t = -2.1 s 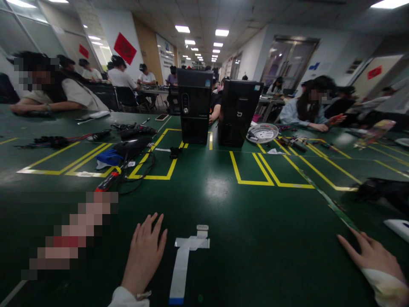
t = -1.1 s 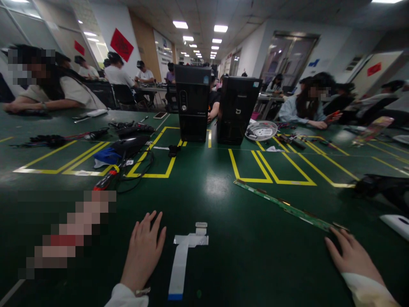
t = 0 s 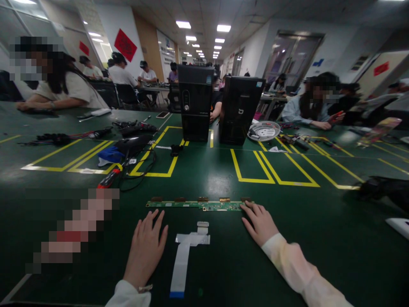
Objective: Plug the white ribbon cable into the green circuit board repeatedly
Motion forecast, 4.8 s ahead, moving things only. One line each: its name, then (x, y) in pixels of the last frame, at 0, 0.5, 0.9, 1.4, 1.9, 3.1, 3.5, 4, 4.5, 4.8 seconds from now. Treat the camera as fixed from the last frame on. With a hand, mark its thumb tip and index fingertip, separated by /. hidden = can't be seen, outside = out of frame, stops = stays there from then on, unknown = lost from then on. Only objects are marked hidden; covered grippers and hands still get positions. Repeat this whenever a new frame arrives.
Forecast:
white ribbon cable: (183, 254) (183, 254) (183, 254) (186, 249) (200, 236) stops
left hand: (166, 227)/(163, 212) (166, 227)/(163, 212) (170, 230)/(170, 213) (209, 253)/(213, 233) (228, 246)/(223, 223) (224, 241)/(222, 220) (219, 237)/(223, 219) (221, 238)/(224, 219) (184, 237)/(188, 217) (172, 237)/(174, 219)
right hand: (244, 218)/(240, 206) (236, 222)/(229, 210) (232, 214)/(225, 208) (231, 223)/(224, 210) (231, 222)/(224, 210) (231, 224)/(223, 210) (231, 224)/(223, 211) (231, 224)/(224, 211) (232, 223)/(224, 210) (227, 224)/(217, 216)

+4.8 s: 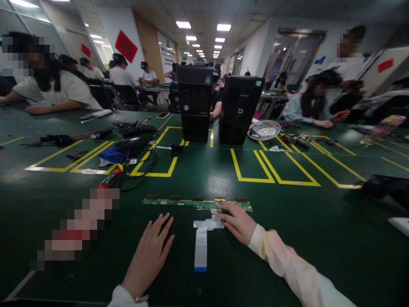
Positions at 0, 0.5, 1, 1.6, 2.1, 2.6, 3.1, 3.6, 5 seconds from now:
long green circuit board: (197, 204) (197, 204) (258, 208) (328, 212) (347, 200) (348, 201) (351, 206) (351, 206) hidden
white ribbon cable: (201, 237) (201, 237) (254, 237) (320, 229) (330, 207) (333, 214) (320, 216) (229, 232) (184, 252)
right hand: (226, 223)/(216, 216) (222, 232)/(213, 216) (277, 246)/(268, 226) (353, 255)/(341, 240) (349, 222)/(356, 220) (343, 218)/(352, 221) (331, 226)/(331, 221) (247, 240)/(237, 225) unknown

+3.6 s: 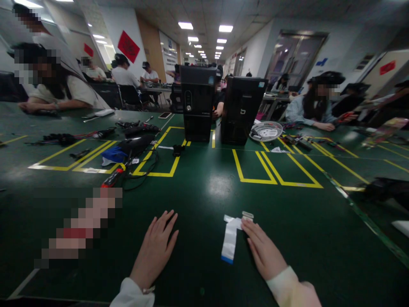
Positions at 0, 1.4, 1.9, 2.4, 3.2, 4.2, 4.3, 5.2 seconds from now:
long green circuit board: (355, 208) hidden hidden (313, 220) (206, 199) (197, 202) stops
white ribbon cable: (231, 233) (186, 253) (186, 253) (186, 253) (186, 253) (186, 253) (186, 253) (199, 236)
left hand: (177, 232)/(178, 215) (177, 232)/(177, 215) (177, 233)/(177, 215) (177, 232)/(177, 214) (177, 232)/(178, 214) (176, 231)/(178, 214) (177, 232)/(179, 216) (224, 244)/(222, 223)

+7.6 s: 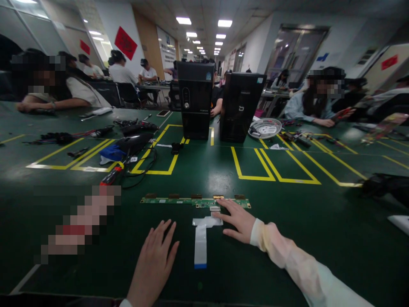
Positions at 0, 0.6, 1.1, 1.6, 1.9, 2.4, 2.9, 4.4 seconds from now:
long green circuit board: (196, 202) (224, 206) (304, 215) (339, 204) (338, 201) (341, 204) (344, 210) (344, 210)
white ribbon cable: (201, 235) (227, 240) (287, 227) (320, 208) (321, 205) (326, 218) (309, 214) (181, 229)
left hand: (177, 243)/(177, 223) (184, 236)/(185, 218) (184, 237)/(184, 218) (184, 236)/(184, 218) (184, 236)/(185, 218) (184, 236)/(184, 218) (184, 236)/(184, 218) (187, 240)/(193, 226)
right hand: (224, 232)/(213, 214) (251, 244)/(241, 222) (316, 249)/(309, 229) (339, 227)/(344, 222) (339, 219)/(347, 218) (340, 218)/(348, 222) (317, 231)/(318, 222) (277, 198)/(282, 190)

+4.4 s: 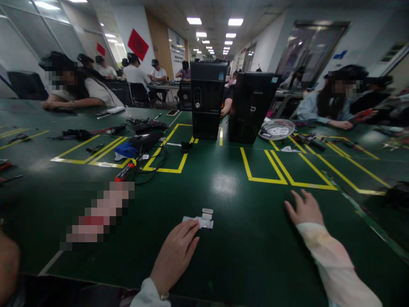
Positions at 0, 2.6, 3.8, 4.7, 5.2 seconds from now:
long green circuit board: (361, 213) (322, 209) (208, 198) stops
white ribbon cable: (190, 227) (190, 226) (208, 235) (205, 227) (206, 225)
left hand: (197, 238)/(202, 225) (197, 239)/(201, 224) (218, 252)/(224, 235) (228, 235)/(228, 216) (228, 233)/(228, 215)
right hand: (288, 202)/(294, 194) (386, 250)/(379, 227) (253, 216)/(250, 202) (235, 216)/(228, 204) (235, 217)/(227, 204)

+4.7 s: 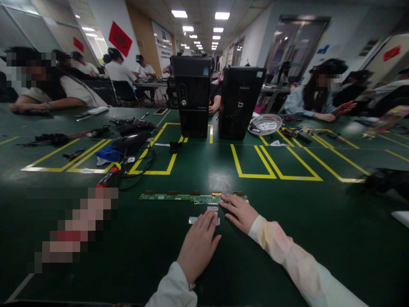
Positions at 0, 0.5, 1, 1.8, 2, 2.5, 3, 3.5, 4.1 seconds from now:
long green circuit board: (194, 199) (194, 199) (194, 198) (194, 198) (194, 198) (194, 198) (194, 199) (194, 198) (219, 200)
white ribbon cable: (196, 229) (197, 226) (197, 227) (197, 226) (197, 226) (197, 226) (198, 230) (198, 231) (221, 232)
right hand: (226, 215)/(219, 203) (226, 215)/(219, 203) (226, 215)/(218, 203) (226, 216)/(219, 203) (226, 216)/(218, 203) (227, 216)/(219, 203) (228, 214)/(217, 208) (218, 226)/(210, 209) (242, 231)/(232, 213)

